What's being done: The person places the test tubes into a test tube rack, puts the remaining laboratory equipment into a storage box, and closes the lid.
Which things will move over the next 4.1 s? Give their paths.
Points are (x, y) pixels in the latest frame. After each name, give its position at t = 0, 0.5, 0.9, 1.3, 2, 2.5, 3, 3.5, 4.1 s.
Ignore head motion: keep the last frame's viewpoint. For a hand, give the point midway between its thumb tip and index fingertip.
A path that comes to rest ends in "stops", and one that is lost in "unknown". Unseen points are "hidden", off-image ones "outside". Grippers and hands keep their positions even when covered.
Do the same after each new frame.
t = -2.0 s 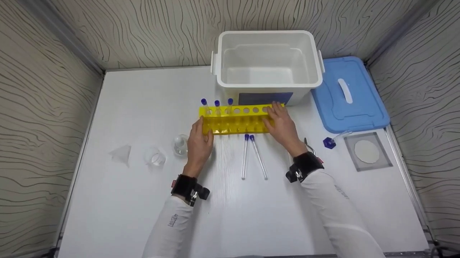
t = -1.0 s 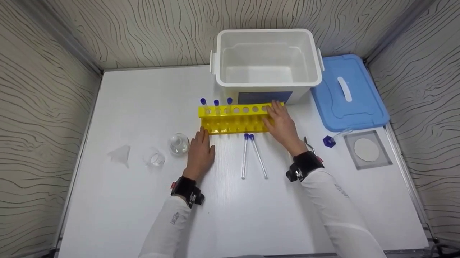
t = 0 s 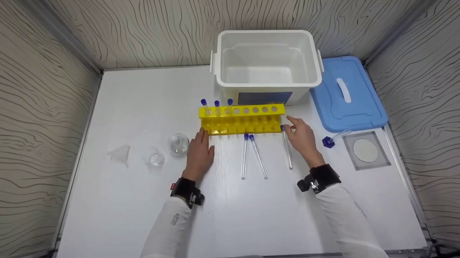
blue-capped test tube: (287, 147) (287, 147) (287, 147) (288, 148) (296, 133) (291, 117) (265, 102) (247, 100) (240, 113)
right hand: (291, 127) (289, 141) (289, 142) (290, 141) (302, 125) (297, 112) (270, 104) (253, 103) (245, 111)

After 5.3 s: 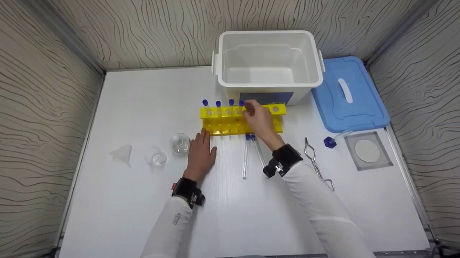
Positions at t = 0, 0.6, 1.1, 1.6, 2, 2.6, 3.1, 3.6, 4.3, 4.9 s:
blue-capped test tube: (259, 156) (259, 156) (259, 156) (259, 156) (261, 157) (262, 156) (265, 153) (265, 140) (262, 111) (256, 99)
right hand: (249, 114) (260, 119) (265, 134) (261, 146) (260, 148) (261, 149) (262, 146) (267, 132) (267, 106) (263, 99)

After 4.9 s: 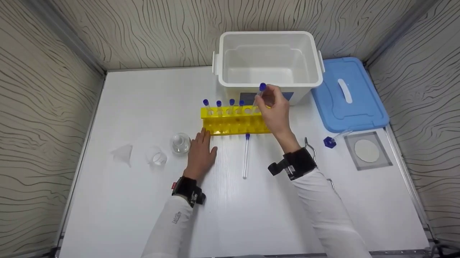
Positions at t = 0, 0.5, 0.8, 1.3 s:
blue-capped test tube: (257, 99) (252, 100) (248, 109) (247, 116)
right hand: (264, 98) (258, 101) (254, 107) (254, 111)

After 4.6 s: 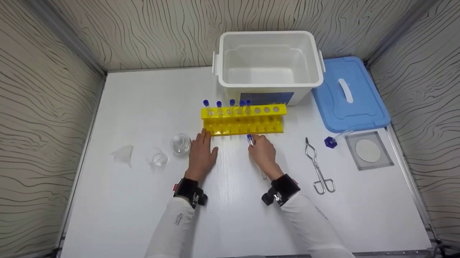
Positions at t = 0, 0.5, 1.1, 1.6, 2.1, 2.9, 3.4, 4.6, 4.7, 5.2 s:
blue-capped test tube: (257, 156) (259, 150) (259, 136) (264, 116) (264, 98) (260, 105) (258, 111) (256, 115) stops
right hand: (256, 147) (259, 140) (264, 127) (270, 110) (272, 97) (266, 103) (265, 107) (275, 112) (276, 112) (281, 116)

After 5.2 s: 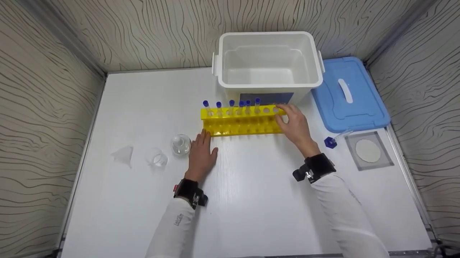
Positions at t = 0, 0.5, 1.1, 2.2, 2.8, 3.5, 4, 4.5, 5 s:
yellow test tube rack: (243, 120) (243, 120) (242, 121) (233, 120) (213, 121) (195, 127) (195, 126) (193, 125) (186, 124)
blue-capped test tube: (240, 118) (240, 118) (240, 118) (229, 117) (209, 118) (189, 122) (189, 122) (188, 121) (180, 121)
blue-capped test tube: (247, 117) (247, 117) (247, 117) (237, 117) (217, 118) (197, 122) (198, 122) (196, 121) (189, 121)
blue-capped test tube: (256, 115) (256, 115) (256, 115) (246, 116) (226, 117) (206, 122) (207, 122) (205, 121) (198, 120)
left hand: (218, 146) (218, 146) (218, 146) (218, 150) (219, 148) (232, 135) (239, 132) (238, 130) (230, 128)
right hand: (280, 116) (284, 119) (285, 120) (274, 121) (253, 123) (240, 130) (253, 128) (275, 113) (292, 98)

